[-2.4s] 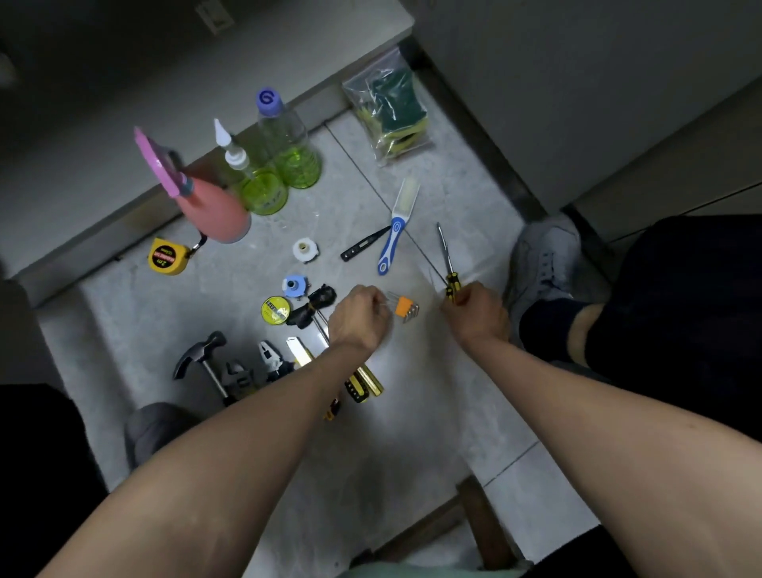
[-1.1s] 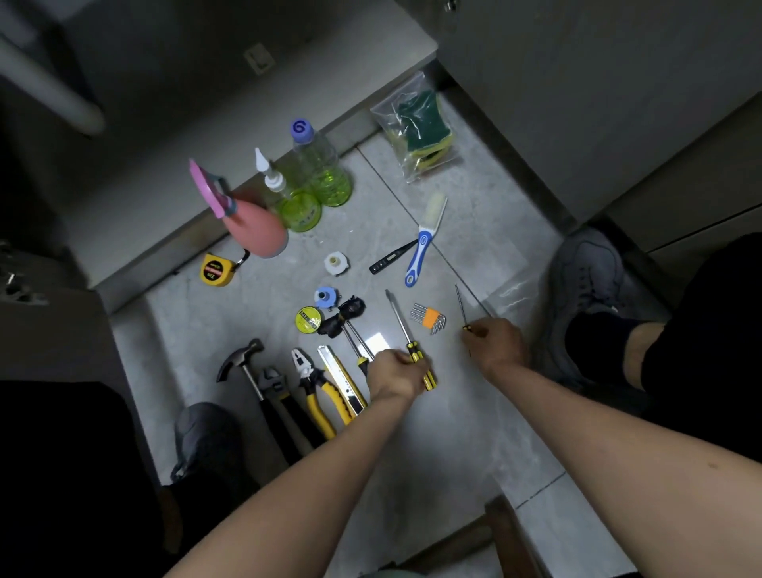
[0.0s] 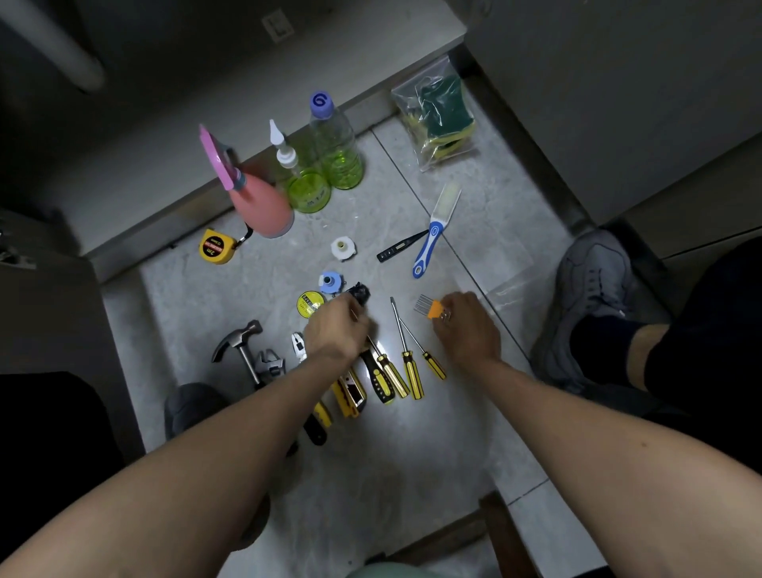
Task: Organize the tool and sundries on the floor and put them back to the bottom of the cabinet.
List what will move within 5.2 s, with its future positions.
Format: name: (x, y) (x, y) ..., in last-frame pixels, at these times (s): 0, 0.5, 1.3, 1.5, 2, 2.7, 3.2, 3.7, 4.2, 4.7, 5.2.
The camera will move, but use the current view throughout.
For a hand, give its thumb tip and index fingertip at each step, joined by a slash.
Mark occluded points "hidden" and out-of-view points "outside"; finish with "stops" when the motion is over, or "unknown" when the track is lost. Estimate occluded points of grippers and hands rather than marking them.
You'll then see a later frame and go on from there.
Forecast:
black cord bundle: (356, 296) (356, 296) (356, 296) (364, 290) (358, 292) (447, 288) (466, 278) (495, 271) stops
yellow tape measure: (215, 247) (215, 247) (215, 247) (215, 247) (215, 247) (215, 247) (215, 247) (215, 247) (219, 244) (233, 254) (291, 303)
black voltage tester pen: (400, 247) (400, 247) (400, 247) (400, 247) (400, 247) (400, 247) (400, 247) (396, 250) (395, 255) (387, 237) (436, 282)
hex key set in orange holder: (435, 310) (441, 313) (443, 315) (443, 313) (458, 347) (447, 358) stops
left hand: (362, 316)/(360, 313) (399, 339)/(416, 330) (386, 344)/(396, 336) (367, 320)/(371, 307) (351, 303)/(343, 299) (431, 292)/(434, 281) (371, 277)/(381, 273) (268, 257)/(266, 248) (228, 264)/(219, 242) (250, 267)/(225, 254) (297, 326)/(286, 281)
right hand: (438, 317)/(443, 308) (447, 321)/(457, 323) (436, 361)/(450, 373) (445, 323)/(452, 313) (453, 353)/(465, 346) (496, 299)/(497, 299) (473, 290)/(476, 284) (410, 242)/(408, 231) (409, 250)/(401, 232) (391, 245)/(395, 234) (434, 302)/(441, 295)

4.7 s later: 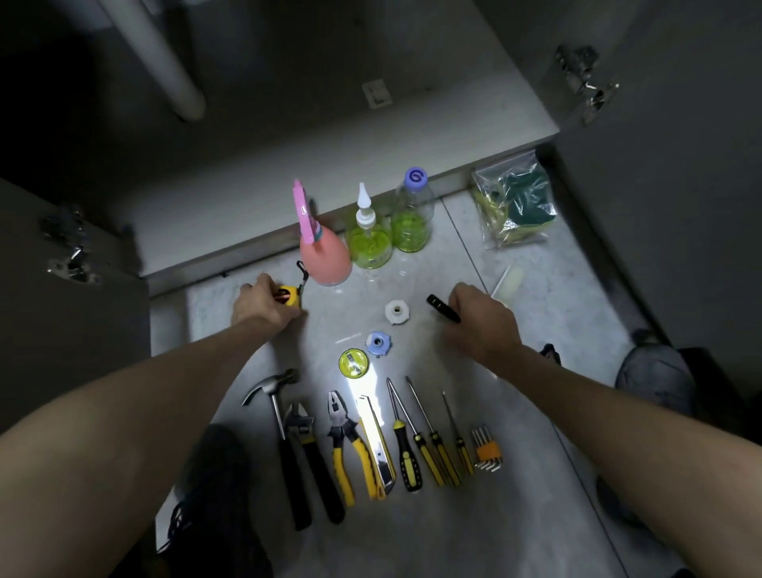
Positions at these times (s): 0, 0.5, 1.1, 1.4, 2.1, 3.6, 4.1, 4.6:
blue and white brush: (502, 292) (502, 292) (502, 292) (502, 292) (502, 292) (502, 292) (507, 310) (477, 302)
blue plastic fitting: (377, 343) (377, 343) (377, 343) (377, 343) (377, 343) (571, 343) (577, 322) (503, 278)
yellow-labelled tape roll: (354, 362) (354, 362) (354, 362) (354, 362) hidden (491, 372) (519, 371) (519, 371)
yellow tape measure: (286, 297) (345, 367) (443, 371) stops
black voltage tester pen: (444, 309) (490, 368) (516, 393) (505, 408) (501, 396) (505, 413) stops
left hand: (300, 312)/(278, 294) (348, 394)/(344, 343) (427, 390)/(454, 355) (427, 388)/(453, 348) (374, 354)/(364, 328) (498, 388)/(494, 357) (498, 351)/(496, 335) (410, 327)/(411, 299)
right hand: (451, 321)/(459, 311) (488, 391)/(499, 387) (513, 400)/(517, 403) (521, 421)/(515, 406) (506, 402)/(518, 399) (557, 347)/(576, 342) (564, 323)/(579, 329) (484, 281)/(512, 290)

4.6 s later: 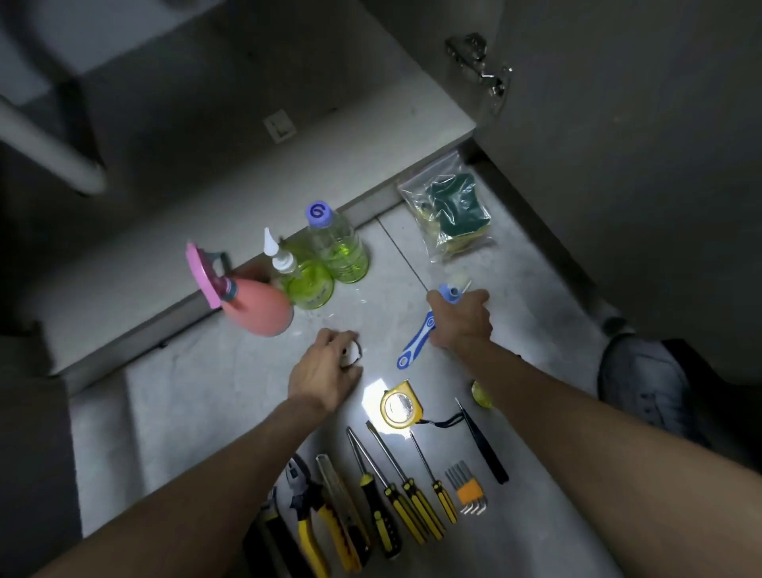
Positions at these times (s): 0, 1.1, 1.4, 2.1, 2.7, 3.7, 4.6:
pink spray bottle: (249, 301) (249, 301) (249, 301) (249, 301) (249, 301) (219, 309) (204, 155)
green soap pump bottle: (304, 280) (304, 280) (304, 280) (304, 280) (304, 280) (279, 289) (284, 110)
blue and white brush: (429, 323) (399, 295) stops
white plastic fitting: (350, 353) (445, 324) stops
blue plastic fitting: (449, 293) (490, 309) stops
black cord bundle: (530, 399) (530, 399) (530, 399) (538, 366) (559, 439) hidden hidden
left hand: (360, 367)/(358, 335) (455, 331)/(448, 311) (458, 333)/(447, 308) (390, 393)/(392, 377) (224, 330)/(230, 335) (198, 283)/(201, 284) (190, 122)/(183, 113)
right hand: (430, 300)/(462, 303) (485, 314)/(496, 310) (475, 316)/(496, 305) (533, 366)/(543, 356) (352, 263)/(341, 257) (258, 266)/(263, 266) outside/(267, 18)

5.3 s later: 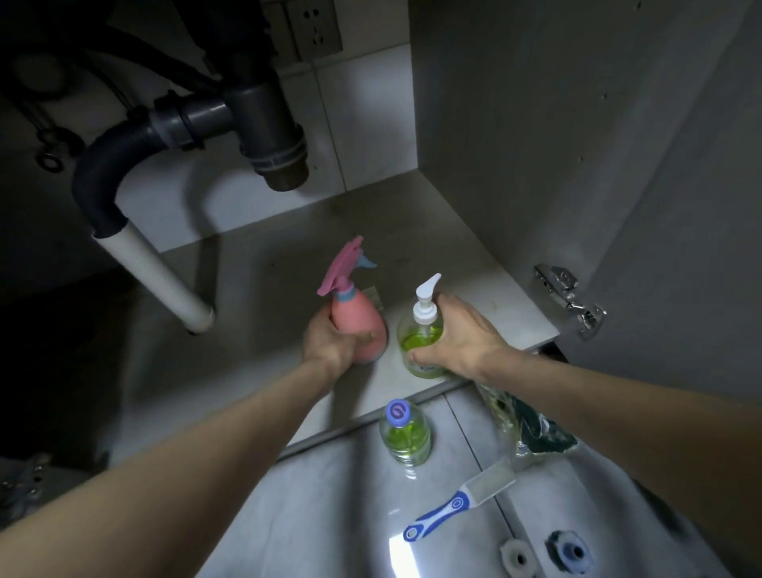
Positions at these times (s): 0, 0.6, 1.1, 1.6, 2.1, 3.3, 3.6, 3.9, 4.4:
pink spray bottle: (355, 317) (453, 231) stops
green soap pump bottle: (421, 340) (485, 287) (479, 277) (480, 285) stops
clear bottle with purple cap: (405, 433) (405, 433) (405, 433) (414, 439) (478, 332) (514, 292) stops
bagged green and yellow sponge: (542, 429) (542, 429) (542, 429) (542, 429) (542, 429) (566, 449) (587, 522) (591, 494) (443, 332)
bagged green and yellow sponge: hidden hidden hidden hidden hidden (524, 415) (555, 432) (538, 424) (370, 382)
left hand: (377, 336)/(346, 309) (467, 253)/(441, 227) (422, 271)/(433, 262) (425, 410)/(402, 400) (467, 276)/(448, 288) (472, 436)/(472, 441) (532, 436)/(569, 406) (534, 451)/(530, 407) (385, 386)/(348, 377)
right hand: (406, 355)/(424, 316) (469, 292)/(507, 272) (461, 286)/(506, 255) (485, 316)/(506, 285) (468, 363)/(481, 316) (546, 484)/(586, 451) (559, 553)/(607, 526) (564, 520)/(599, 498) (433, 352)/(456, 324)

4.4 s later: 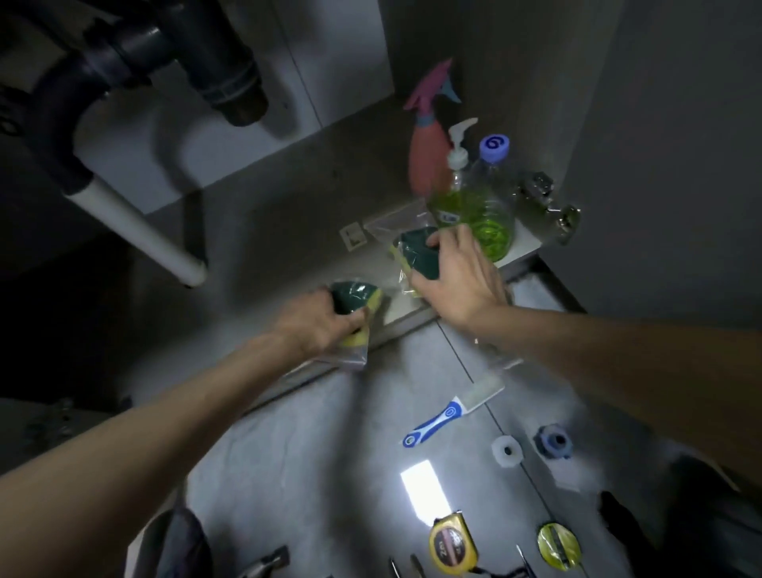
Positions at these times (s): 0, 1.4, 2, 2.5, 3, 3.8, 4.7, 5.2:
bagged green and yellow sponge: (417, 250) (436, 257) stops
bagged green and yellow sponge: (354, 307) (393, 196) (398, 203) (398, 203) hidden hidden hidden hidden
bagged green and yellow sponge: hidden hidden (491, 316) (466, 333) (380, 199) (398, 209) stops
blue and white brush: (454, 410) (454, 410) (453, 408) (406, 405) (325, 285) (383, 266) stops
blue plastic fitting: (554, 442) (554, 442) (554, 442) (554, 442) (554, 442) (554, 442) (553, 437) (545, 426)
left hand: (368, 310)/(334, 307) (388, 213)/(383, 215) (458, 422)/(448, 405) (414, 417)/(406, 419) (330, 291)/(337, 303) (393, 255)/(379, 275) (419, 334)/(429, 328) (513, 458)/(503, 429)
right hand: (409, 271)/(432, 242) (466, 279)/(469, 294) (498, 346)/(513, 304) (481, 363)/(478, 328) (378, 216)/(398, 184) (438, 273)/(432, 265) (555, 445)/(547, 409) (546, 439)/(541, 423)

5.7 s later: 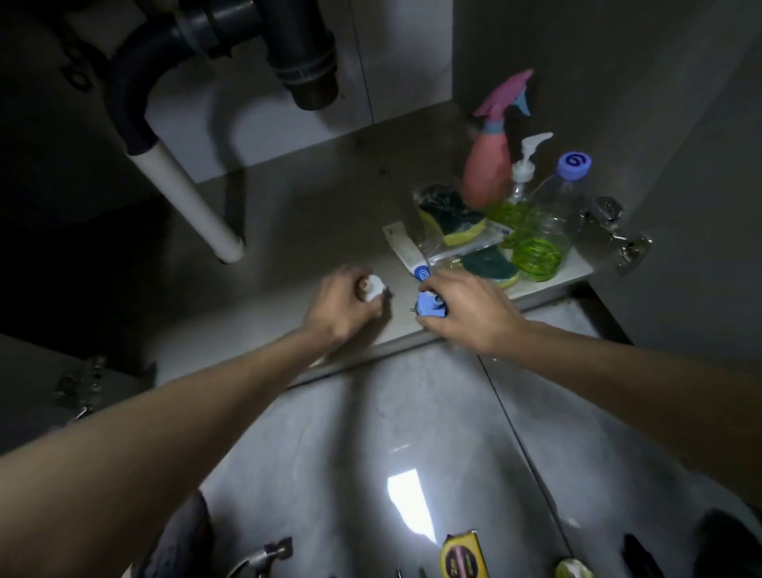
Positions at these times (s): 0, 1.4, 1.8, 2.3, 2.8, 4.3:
white plastic fitting: (371, 287) (395, 254) stops
blue plastic fitting: (430, 304) (414, 289) stops
yellow-labelled tape roll: (573, 570) (573, 570) outside (566, 561) (357, 348) (356, 289)
black cord bundle: (639, 558) (639, 558) (618, 532) (599, 529) (409, 311) (380, 288)
left hand: (383, 298)/(374, 284) (467, 492)/(471, 501) outside/(564, 551) outside/(566, 539) (370, 367)/(359, 338) (324, 412)/(327, 396)
right hand: (423, 315)/(422, 290) (601, 536)/(594, 521) outside/(656, 558) (624, 566)/(628, 545) (403, 322)/(404, 312) (408, 484)/(410, 477)

